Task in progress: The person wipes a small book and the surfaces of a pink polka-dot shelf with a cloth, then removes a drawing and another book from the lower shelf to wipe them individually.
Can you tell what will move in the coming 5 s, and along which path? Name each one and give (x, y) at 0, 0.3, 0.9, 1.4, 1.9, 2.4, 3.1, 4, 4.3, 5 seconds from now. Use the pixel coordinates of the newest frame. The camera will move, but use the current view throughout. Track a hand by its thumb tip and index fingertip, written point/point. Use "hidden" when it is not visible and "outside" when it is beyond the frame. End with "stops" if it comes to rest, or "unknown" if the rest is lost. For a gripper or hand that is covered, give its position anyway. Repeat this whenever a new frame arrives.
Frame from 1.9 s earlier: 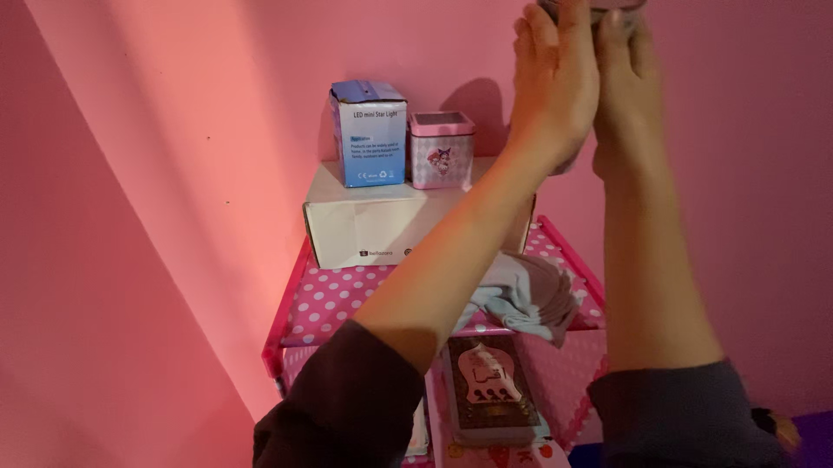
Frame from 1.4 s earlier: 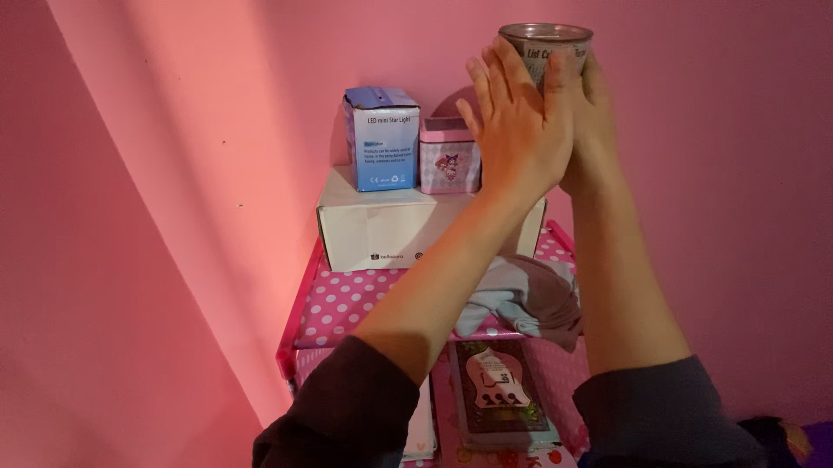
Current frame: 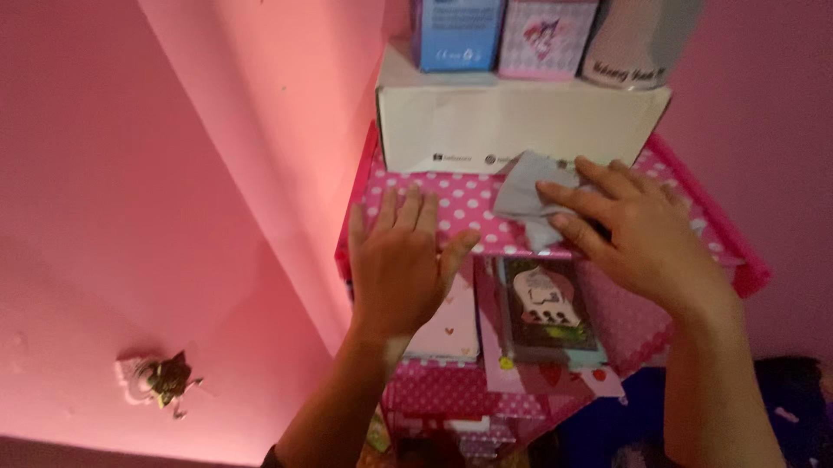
light gray cloth: (547, 198) (479, 196) (421, 198) (586, 182) (411, 197) (512, 195) (482, 210) (611, 234) (519, 233) (455, 239)
left hand: (474, 233)/(427, 194) (451, 239)/(402, 202) (408, 264)/(357, 200) (420, 281)/(371, 209) (388, 317)/(334, 215) (401, 306)/(358, 225) (401, 306)/(351, 210) (402, 322)/(363, 224) (403, 341)/(356, 225) (396, 312)/(364, 219)
right hand: (553, 221)/(542, 190) (477, 220)/(471, 192) (427, 219)/(423, 202) (592, 205)/(601, 188) (396, 217)/(400, 198) (519, 217)/(517, 202) (456, 228)/(468, 212) (621, 298)/(624, 254) (513, 267)/(505, 248) (455, 283)/(442, 241)

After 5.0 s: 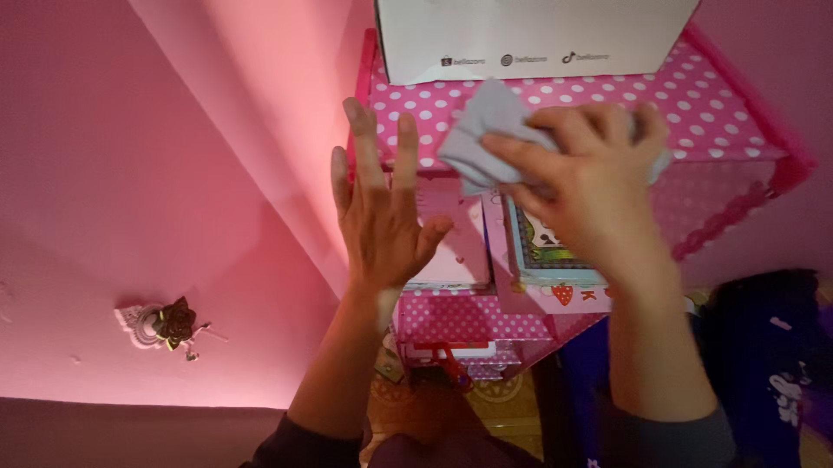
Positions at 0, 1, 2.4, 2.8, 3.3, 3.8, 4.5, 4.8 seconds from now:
light gray cloth: (508, 137) (468, 134) (826, 154) (780, 107) (734, 44) (781, 109) (772, 80) (742, 48)
left hand: (447, 217)/(406, 120) (466, 215)/(405, 118) (795, 149)/(721, 101) (801, 151)/(737, 103) (810, 164)/(744, 99) (802, 166)/(731, 101) (799, 166)/(736, 97) (802, 166)/(740, 97)
right hand: (499, 192)/(489, 145) (440, 194)/(427, 130) (829, 179)/(810, 149) (786, 117)/(760, 103) (742, 44)/(720, 32) (791, 118)/(760, 107) (783, 85)/(756, 73) (751, 49)/(728, 40)

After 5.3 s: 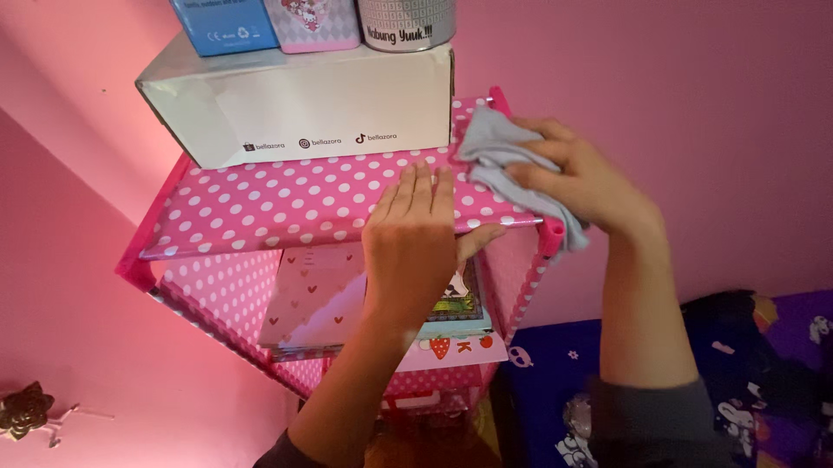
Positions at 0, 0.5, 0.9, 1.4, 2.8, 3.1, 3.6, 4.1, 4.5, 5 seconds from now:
light gray cloth: (510, 162) (519, 173) (496, 118) (507, 155) (511, 170) (496, 196) (412, 204) (189, 240) (123, 252) (122, 226)
left hand: (501, 228)/(439, 169) (504, 229)/(438, 168) (503, 232)/(440, 171) (502, 227)/(436, 170) (501, 224)/(432, 168) (477, 232)/(409, 160) (80, 261)/(78, 220) outside/(39, 217) outside/(69, 207) (29, 227)/(52, 194)
right hand: (516, 177)/(503, 164) (516, 184)/(506, 167) (491, 119)/(491, 103) (510, 166)/(499, 148) (509, 180)/(513, 140) (490, 207)/(495, 172) (404, 219)/(431, 200) (165, 246)/(207, 224) (88, 223)/(143, 226) (129, 177)/(126, 164)

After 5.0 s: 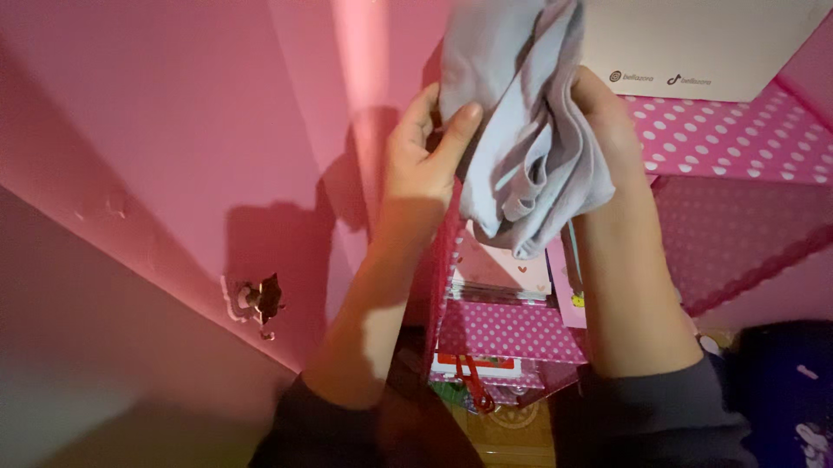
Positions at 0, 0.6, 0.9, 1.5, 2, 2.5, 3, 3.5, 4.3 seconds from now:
light gray cloth: (523, 130) (464, 112) (467, 139) (481, 126) (482, 133) (482, 117) (474, 100) (473, 85) (480, 135)
left hand: (470, 111)/(468, 83) (418, 30)/(436, 26) (466, 83)/(463, 50) (533, 153)/(517, 113) (510, 155)/(501, 107) (480, 131)/(485, 112) (472, 88)/(473, 90) (479, 85)/(478, 85) (499, 185)/(503, 143)
right hand: (551, 82)/(529, 69) (569, 147)/(588, 94) (570, 150)/(580, 128) (566, 149)/(577, 126) (565, 146)/(575, 118) (562, 146)/(571, 118) stops

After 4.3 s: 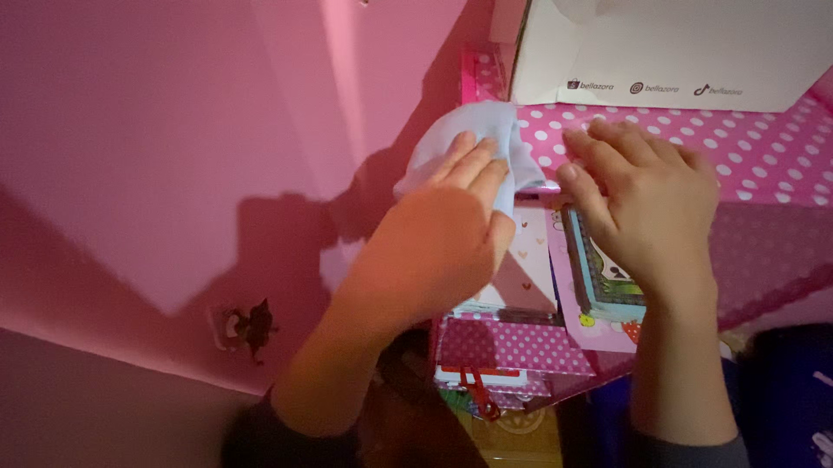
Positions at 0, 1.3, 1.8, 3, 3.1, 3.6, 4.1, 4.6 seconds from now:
light gray cloth: (471, 156) (460, 94) (466, 137) (457, 75) (457, 75) (463, 110) (469, 138) (469, 138)
left hand: (496, 215)/(497, 163) (478, 100)/(475, 65) (506, 193)/(498, 142) (487, 82)/(474, 78) (487, 81)/(471, 86) (486, 135)/(476, 98) (480, 171)/(485, 165) (474, 161)/(474, 157)

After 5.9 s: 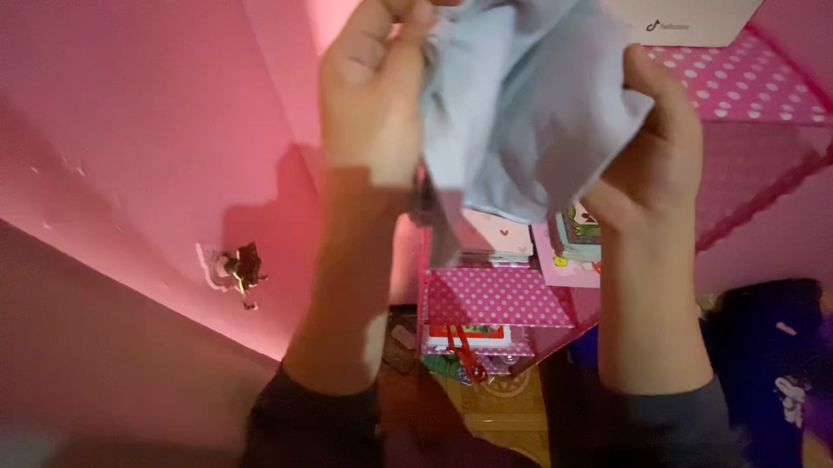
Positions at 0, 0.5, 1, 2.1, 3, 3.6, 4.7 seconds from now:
light gray cloth: (523, 110) (742, 223) (767, 281) outside outside (771, 169) (644, 202)
left hand: (421, 8)/(443, 17) (764, 147)/(769, 121) (801, 305)/(808, 243) outside outside outside outside
right hand: (642, 56)/(596, 51) (739, 171)/(704, 134) (794, 271)/(751, 218) outside outside (808, 157)/(758, 143) (664, 156)/(646, 144)

